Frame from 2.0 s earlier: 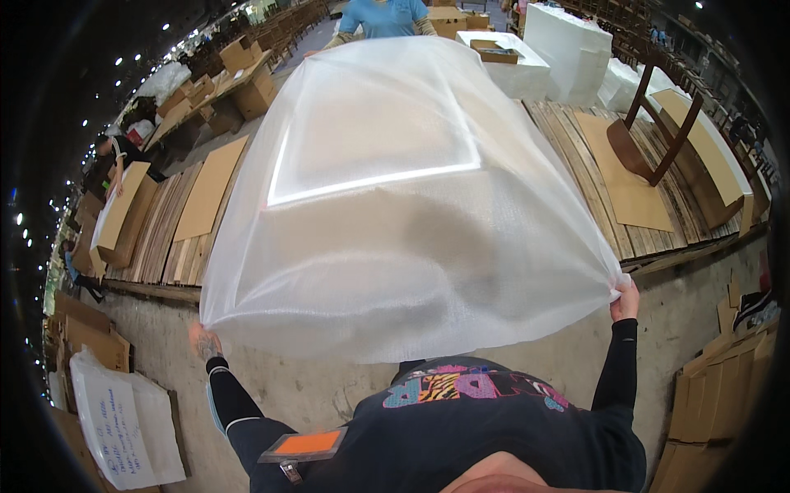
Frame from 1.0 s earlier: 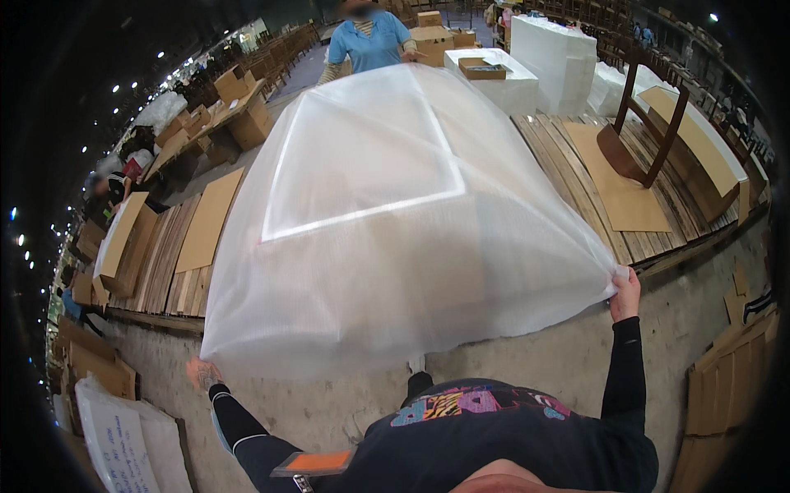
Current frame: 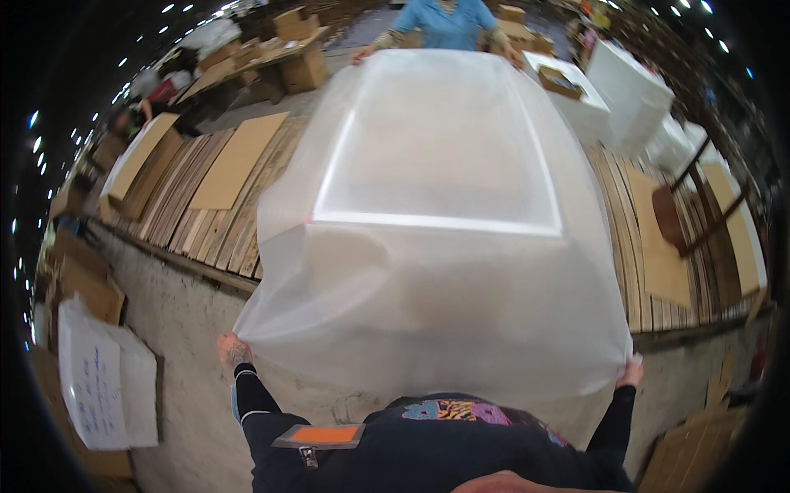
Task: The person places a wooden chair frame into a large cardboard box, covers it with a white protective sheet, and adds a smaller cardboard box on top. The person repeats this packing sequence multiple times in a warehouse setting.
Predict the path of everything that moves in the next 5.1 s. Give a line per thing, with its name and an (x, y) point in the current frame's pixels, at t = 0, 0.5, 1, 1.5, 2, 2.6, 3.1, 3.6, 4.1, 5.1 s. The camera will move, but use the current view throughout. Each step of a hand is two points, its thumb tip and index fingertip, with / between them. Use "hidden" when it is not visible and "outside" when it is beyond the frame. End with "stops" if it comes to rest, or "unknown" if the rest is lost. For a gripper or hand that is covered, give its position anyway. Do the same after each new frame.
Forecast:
translucent white foam sheet: (434, 222) (460, 214) (465, 219) (442, 216) (374, 141) stops
brown wooden chair back frame: (694, 203) (694, 203) (694, 203) (694, 203) (694, 203) (694, 203) (694, 203) (694, 203) (693, 195) (716, 313)
left hand: (234, 343)/(231, 338) (244, 338)/(242, 335) (244, 337)/(240, 335) (266, 350)/(259, 340) (297, 306)/(286, 299) (416, 322)/(410, 320) (527, 384)/(518, 382) (651, 306)/(643, 294) (700, 241)/(688, 222) (749, 339)/(743, 331)
right hand: (628, 358)/(632, 354) (609, 376)/(614, 373) (603, 382)/(606, 376) (596, 386)/(607, 386) (546, 345)/(573, 327) (542, 425)/(558, 422) (614, 431)/(615, 429) (640, 438)/(639, 442) (661, 403)/(658, 405) (683, 334)/(674, 329)

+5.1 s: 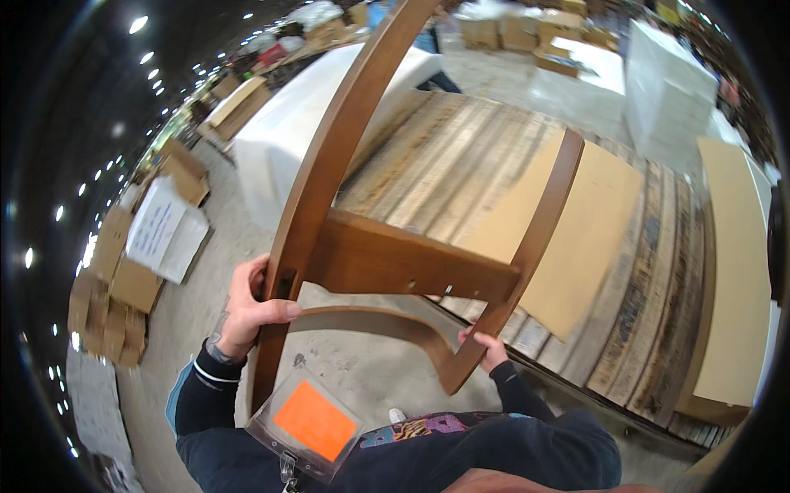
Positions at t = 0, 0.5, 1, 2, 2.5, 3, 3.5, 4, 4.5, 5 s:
translucent white foam sheet: (286, 129) (286, 129) (286, 129) (286, 129) (286, 129) (286, 129) (286, 129) (286, 129) (278, 119) (264, 119)
brown wooden chair back frame: (401, 265) (126, 240) (175, 137) (256, 101) (267, 106) (271, 107) (266, 107) (271, 107) (258, 107) (258, 107)
left hand: (294, 311)/(296, 269) (70, 291)/(71, 261) (123, 162)/(122, 150) (234, 107)/(240, 104) (247, 115)/(253, 113) (252, 118)/(258, 114) (253, 115)/(254, 104) (259, 117)/(259, 109) (233, 144)/(241, 145) (233, 137)/(236, 131)
right hand: (478, 338)/(474, 322) (220, 166)/(227, 163) (214, 91)/(221, 88) (284, 86)/(291, 81) (294, 101)/(303, 96) (299, 103)/(309, 100) (300, 103)/(308, 87) (303, 108)/(310, 92) (296, 130)/(324, 138) (261, 133)/(263, 128)

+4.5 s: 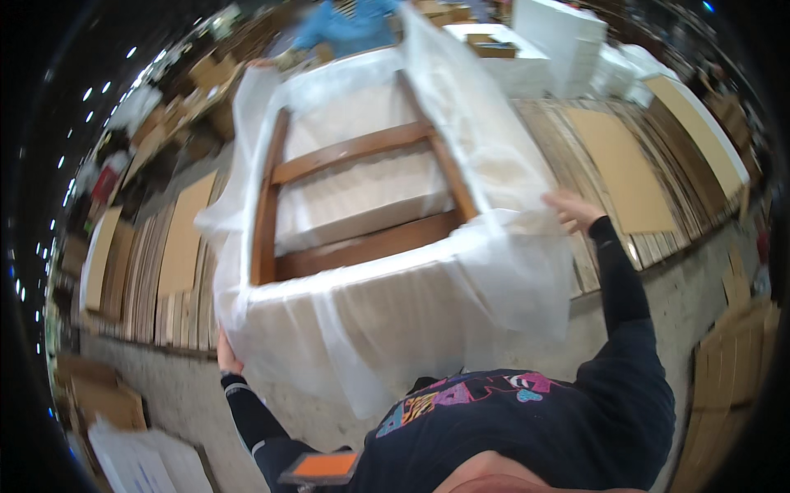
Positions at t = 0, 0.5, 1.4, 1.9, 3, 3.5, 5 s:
translucent white foam sheet: (377, 210) (379, 225) (326, 282) (348, 251) (315, 248) (287, 256) (372, 295)
left hand: (220, 327)/(234, 318) (299, 308)/(291, 290) (265, 321)/(262, 315) (254, 254)/(246, 243) (234, 324)/(238, 325) (286, 324)/(258, 309) (338, 408)/(331, 392)
right hand: (547, 200)/(559, 198) (498, 237)/(507, 223) (393, 364)/(386, 337) (400, 370)/(390, 338) (265, 208)/(255, 207) (264, 221)/(259, 223) (498, 357)/(505, 358)

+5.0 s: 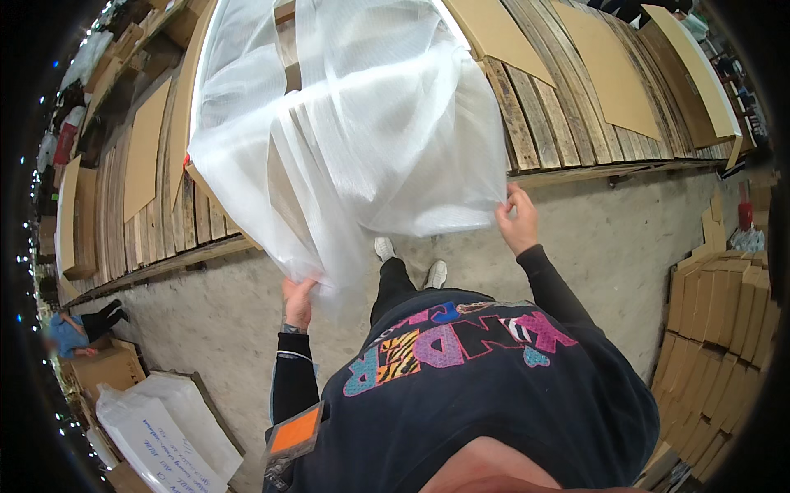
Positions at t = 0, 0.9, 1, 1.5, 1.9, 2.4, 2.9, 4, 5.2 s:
translucent white foam sheet: (352, 123) (313, 71) (305, 38) (336, 35) (327, 41) (318, 48) (294, 44) outside hidden
left hand: (316, 275)/(307, 258) (117, 100)/(152, 47) outside (246, 11)/(259, 5) outside (253, 44)/(235, 40) (247, 27)/(240, 15) (640, 179)/(634, 175) (727, 141)/(726, 129)
right hand: (497, 204)/(505, 207) (317, 14)/(300, 18) outside outside outside (344, 8)/outside outside (646, 318)/(644, 322) (745, 157)/(746, 152)

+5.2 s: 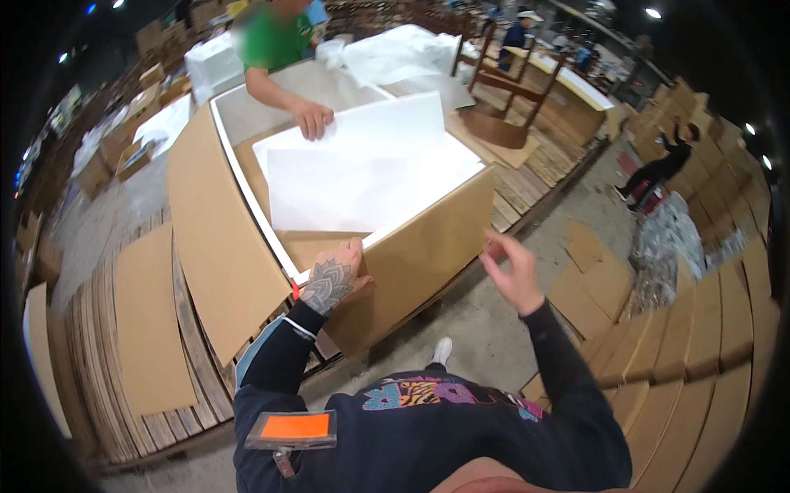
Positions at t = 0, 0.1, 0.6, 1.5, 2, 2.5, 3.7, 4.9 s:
white styrofoam board: (352, 191) (352, 191) (333, 195) (370, 223) (383, 256) (388, 236) (391, 225) (391, 225)
translucent white foam sheet: (401, 62) (401, 62) (401, 62) (401, 62) (401, 62) (401, 62) (401, 62) (387, 172)
left hand: (369, 281)/(354, 249) (364, 283)/(351, 252) (362, 291)/(345, 262) (325, 250)/(317, 248) (340, 262)/(332, 287) (373, 252)/(347, 243) (316, 213)/(264, 217) (369, 227)/(411, 190)
right hand: (478, 261)/(481, 233) (432, 213)/(430, 173) (382, 176)/(373, 167) (427, 191)/(408, 188) (424, 216)/(412, 229) (423, 213)/(407, 204) (417, 126)/(433, 83) (499, 162)/(488, 127)

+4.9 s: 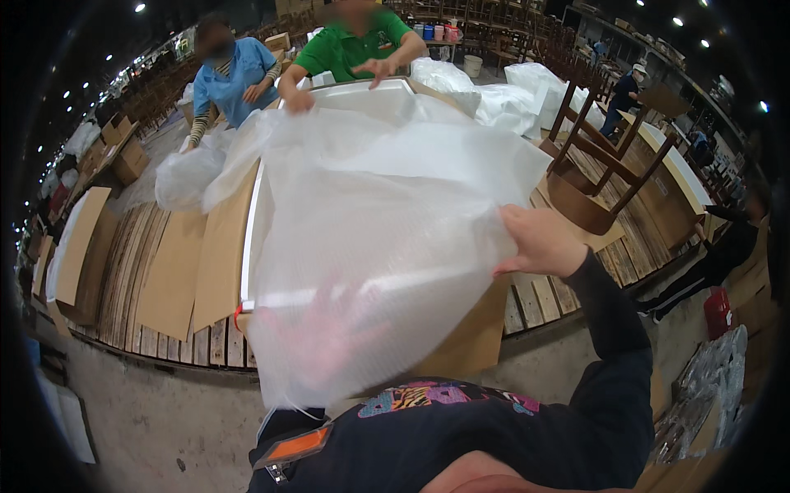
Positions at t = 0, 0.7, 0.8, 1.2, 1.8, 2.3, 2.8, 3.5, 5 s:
translucent white foam sheet: (377, 234) (392, 206) (393, 195) (373, 152) (338, 148) (342, 151) (357, 180) (415, 187) (415, 187)
left hand: (273, 299)/(338, 276) (184, 294)/(186, 271) (166, 285)/(169, 263) (122, 235)/(142, 219) (163, 238)/(166, 232) (156, 264)/(173, 250) (182, 275)/(183, 267) (167, 280)/(166, 286) (489, 265)/(489, 234)
right hand: (497, 269)/(498, 219) (526, 260)/(525, 251) (531, 257)/(530, 248) (524, 218)/(522, 212) (474, 209)/(477, 205) (494, 217)/(494, 211) (512, 213)/(506, 203) (509, 268)/(510, 244) (569, 282)/(566, 279)

